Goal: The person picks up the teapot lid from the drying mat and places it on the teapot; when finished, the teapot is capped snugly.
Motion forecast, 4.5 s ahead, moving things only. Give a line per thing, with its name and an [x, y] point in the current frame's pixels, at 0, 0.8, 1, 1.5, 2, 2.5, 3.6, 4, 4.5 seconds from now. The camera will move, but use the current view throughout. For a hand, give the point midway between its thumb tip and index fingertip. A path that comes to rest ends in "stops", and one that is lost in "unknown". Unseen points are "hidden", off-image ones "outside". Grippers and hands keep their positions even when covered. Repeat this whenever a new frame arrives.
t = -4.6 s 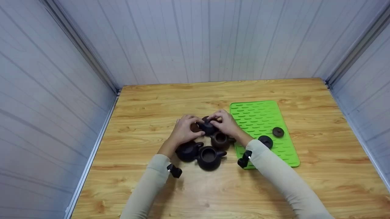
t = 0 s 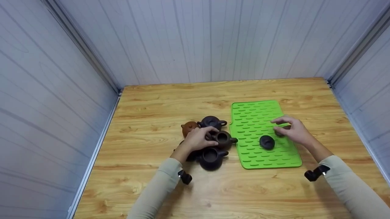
small brown teapot lid: [279, 132] [280, 132] [280, 132] [280, 132] [279, 131] [280, 131] [275, 131] [270, 131] [261, 132]
right hand: [270, 124] [277, 129] [279, 129] [279, 129] [279, 129] [279, 129] [274, 130] [269, 130] [260, 131]

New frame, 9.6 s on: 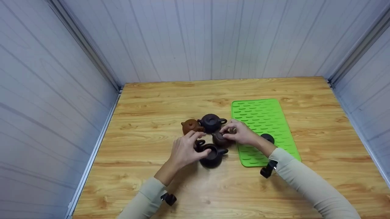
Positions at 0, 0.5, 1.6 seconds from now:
left hand: [206, 141] [204, 147] [204, 153]

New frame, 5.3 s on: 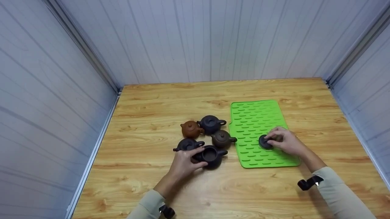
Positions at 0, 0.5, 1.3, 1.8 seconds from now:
black teapot lid: [266, 142] [263, 142] [247, 143] [236, 145]
right hand: [264, 140] [261, 141] [246, 142] [234, 144]

